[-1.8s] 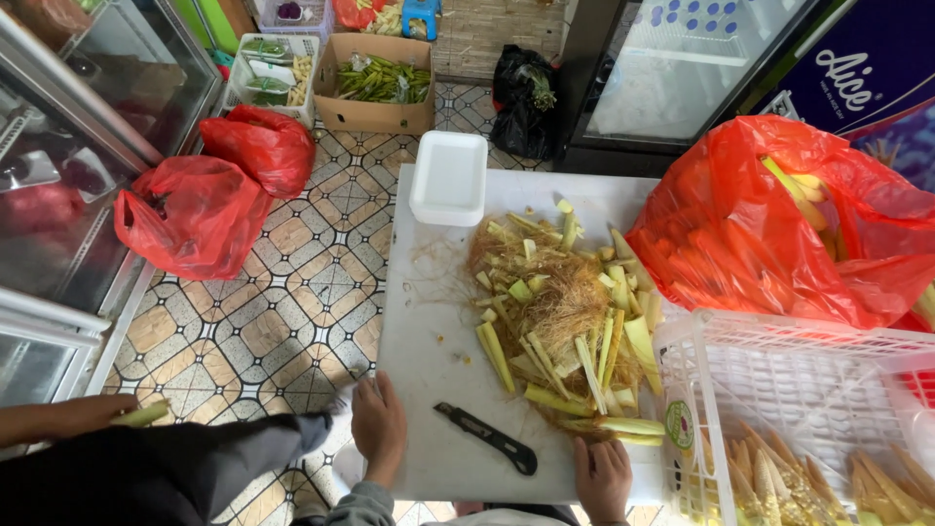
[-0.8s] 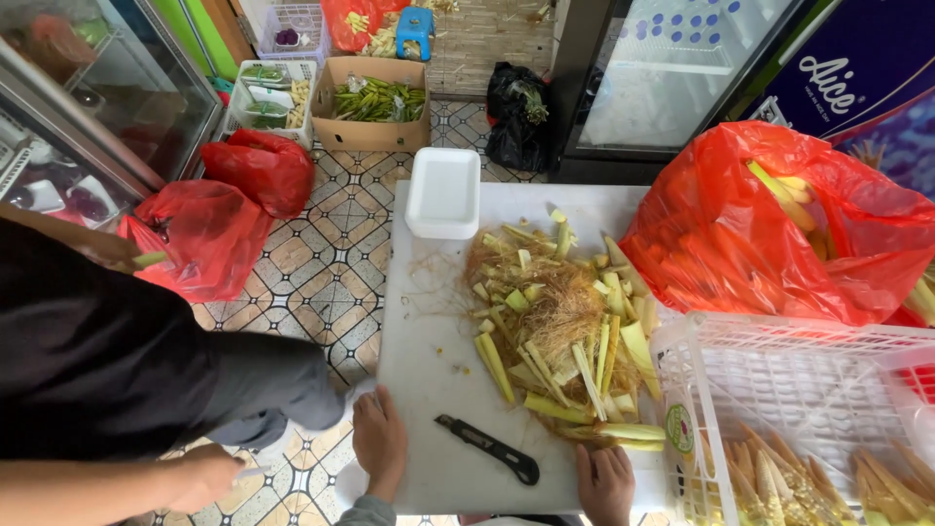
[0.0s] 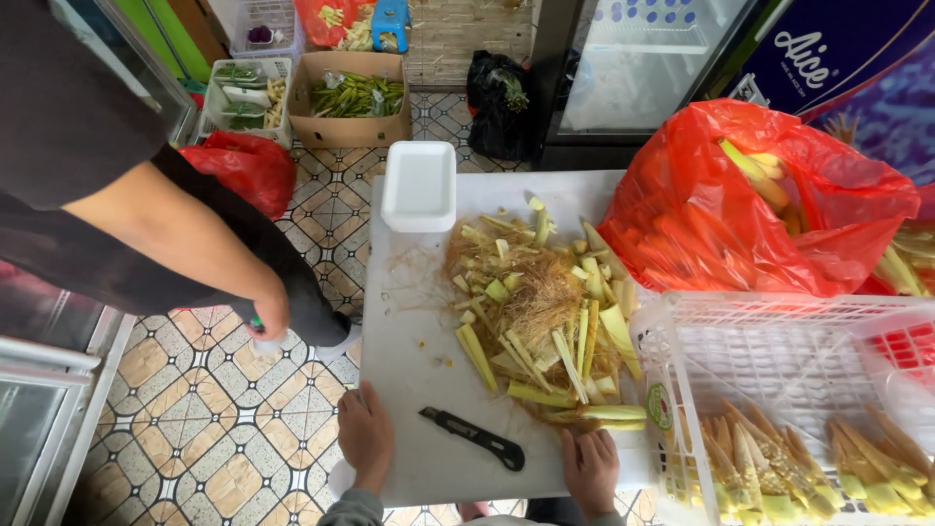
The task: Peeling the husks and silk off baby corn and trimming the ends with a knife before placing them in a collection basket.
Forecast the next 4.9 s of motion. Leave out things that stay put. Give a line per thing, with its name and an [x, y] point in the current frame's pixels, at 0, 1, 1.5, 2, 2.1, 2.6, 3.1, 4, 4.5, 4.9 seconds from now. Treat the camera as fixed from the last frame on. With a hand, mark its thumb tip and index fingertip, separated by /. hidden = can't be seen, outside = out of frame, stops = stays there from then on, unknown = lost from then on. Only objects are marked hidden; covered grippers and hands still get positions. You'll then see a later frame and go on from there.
right hand: [565, 434]/[576, 459] [600, 457]/[611, 476] [792, 216]/[783, 216] [710, 207]/[709, 193] [703, 205]/[704, 185] [739, 206]/[732, 211] [764, 186]/[725, 165] [758, 228]/[759, 200] [727, 216]/[733, 199] [734, 205]/[736, 199]

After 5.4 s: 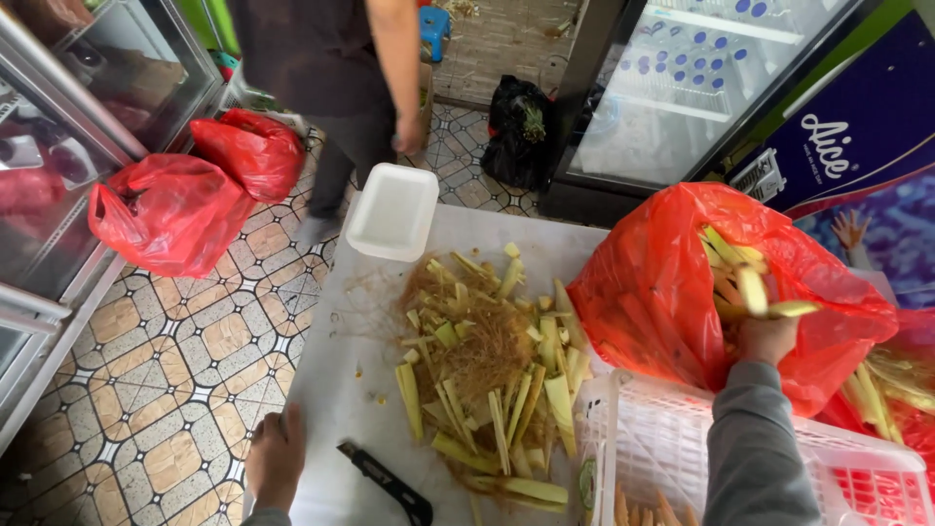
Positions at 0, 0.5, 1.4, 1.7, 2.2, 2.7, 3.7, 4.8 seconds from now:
bunch of three unhusked baby corn ears: [763, 298] [829, 324] [347, 410] [325, 410] [330, 400] [355, 355] stops
left hand: [293, 410]/[290, 427] [284, 410]/[287, 424] [263, 368]/[273, 328] [291, 402]/[317, 336] [338, 373]/[333, 351] [395, 348]/[343, 313] [400, 360]/[374, 340] [404, 351]/[384, 337]
right hand: [751, 308]/[766, 309] [791, 312]/[846, 308] [374, 448]/[387, 407] [373, 407]/[374, 397] [334, 451]/[337, 402] [442, 509]/[435, 497] [768, 307]/[735, 293] [727, 328]/[727, 325]

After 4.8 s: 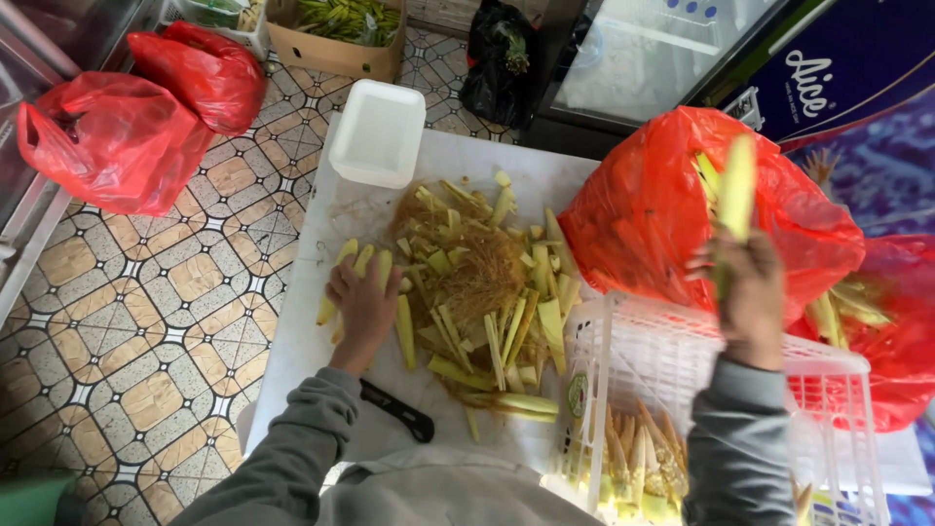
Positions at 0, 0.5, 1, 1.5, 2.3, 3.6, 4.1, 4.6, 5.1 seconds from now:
black utility knife: [392, 406] [392, 406] [383, 397] [413, 424] [485, 326] [545, 383] [535, 396] [531, 405] [528, 411]
single unhusked baby corn ear: [735, 207] [387, 276] [388, 297] [389, 297] [449, 341] [495, 346] [490, 360] [489, 366] [487, 370]
left hand: [401, 272]/[378, 260] [387, 260]/[387, 254] [343, 278]/[328, 260] [372, 298]/[363, 280] [424, 382]/[433, 328] [453, 390]/[481, 317] [443, 396]/[477, 325] [437, 402]/[464, 317] [442, 406]/[456, 316]
right hand: [722, 237]/[721, 236] [404, 314]/[403, 302] [398, 413]/[408, 392] [416, 435]/[426, 419] [462, 333]/[466, 298] [585, 377]/[584, 361] [586, 389]/[580, 371] [576, 402]/[579, 384] [582, 414]/[578, 387]

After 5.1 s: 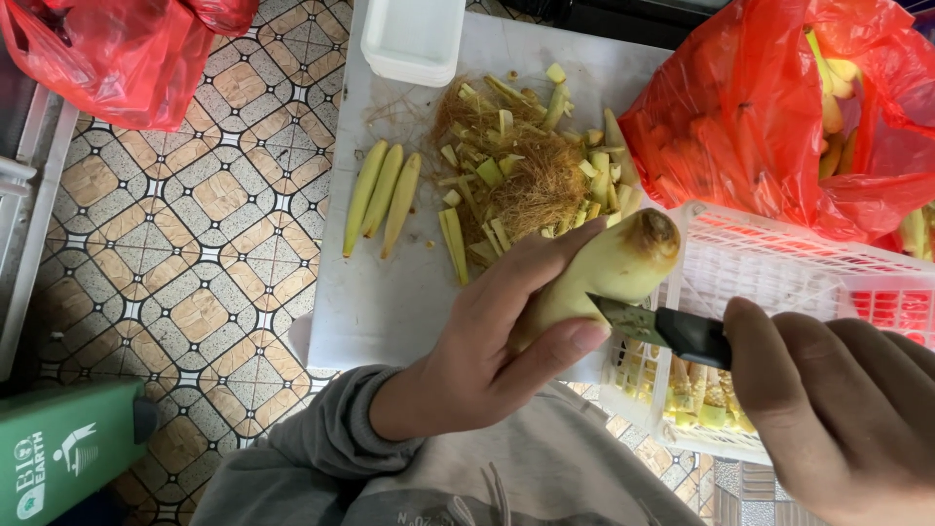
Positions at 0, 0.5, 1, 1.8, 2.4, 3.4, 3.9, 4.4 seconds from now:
black utility knife: [697, 338] [705, 360] [704, 360] [708, 326] [697, 256] [701, 291] [706, 296] [703, 304]
single unhusked baby corn ear: [596, 288] [604, 302] [602, 312] [609, 292] [618, 245] [612, 281] [614, 272] [606, 279]
left hand: [591, 331]/[596, 224] [587, 348]/[605, 241] [615, 385]/[618, 273] [608, 357]/[604, 280] [640, 290]/[639, 215] [617, 313]/[620, 257] [621, 322]/[625, 258] [621, 333]/[587, 266]
right hand: [749, 339]/[741, 308] [744, 392]/[739, 324] [741, 408]/[740, 326] [767, 326]/[757, 303] [805, 255]/[755, 240] [757, 279]/[753, 265] [759, 282]/[751, 269] [746, 296]/[746, 274]

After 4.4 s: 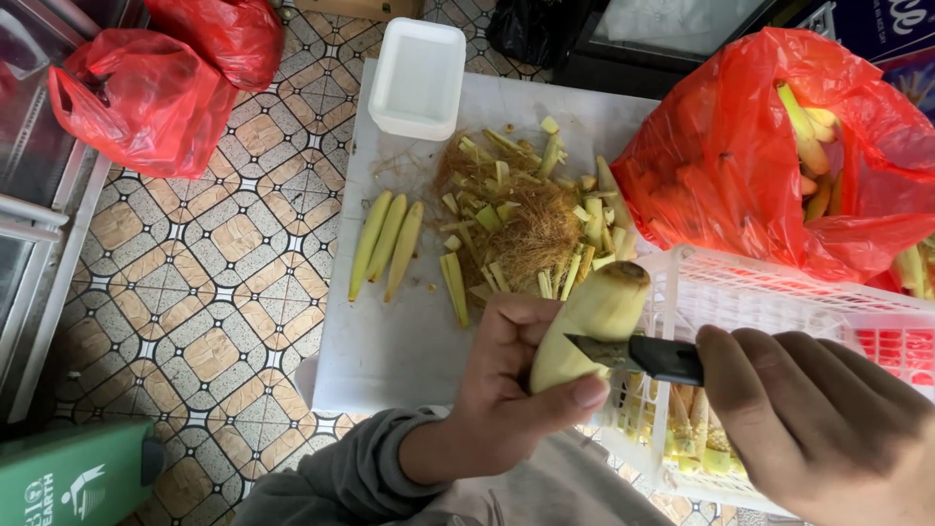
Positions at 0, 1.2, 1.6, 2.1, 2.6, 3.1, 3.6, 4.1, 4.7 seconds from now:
black utility knife: [672, 361] [680, 385] [681, 398] [679, 399] [684, 405] [685, 410] [691, 413] [693, 428] [700, 425]
single unhusked baby corn ear: [583, 336] [588, 344] [586, 361] [584, 365] [584, 370] [593, 365] [596, 369] [594, 384] [592, 397]
left hand: [596, 388]/[566, 324] [581, 385]/[605, 314] [599, 426]/[574, 323] [599, 425]/[574, 344] [583, 417]/[577, 335] [588, 408]/[596, 330] [588, 424]/[606, 347] [601, 446]/[568, 367] [586, 441]/[592, 365]
right hand: [709, 354]/[709, 333] [714, 373]/[727, 356] [726, 409]/[722, 369] [731, 398]/[724, 369] [722, 440]/[730, 378] [727, 440]/[728, 380] [715, 476]/[734, 381] [728, 456]/[731, 388] [696, 493]/[732, 387]

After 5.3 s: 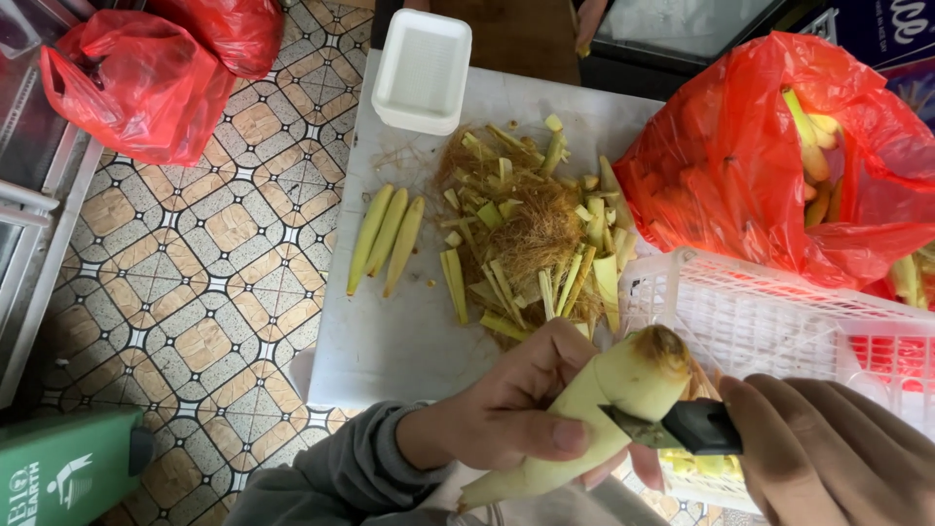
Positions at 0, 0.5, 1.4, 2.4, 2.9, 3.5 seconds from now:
black utility knife: [707, 428] [805, 322] [574, 299] [563, 291] [553, 301] [544, 328]
single unhusked baby corn ear: [592, 412] [493, 340] [536, 286] [527, 281] [527, 275] [518, 255]
left hand: [576, 436]/[598, 399] [503, 339]/[501, 311] [517, 240]/[542, 221] [515, 237]/[537, 225] [510, 228]/[530, 217] [499, 212]/[520, 203]
right hand: [745, 405]/[725, 389] [787, 337]/[802, 334] [574, 317]/[570, 319] [559, 313]/[562, 315] [549, 322]/[555, 331] [540, 349]/[550, 356]

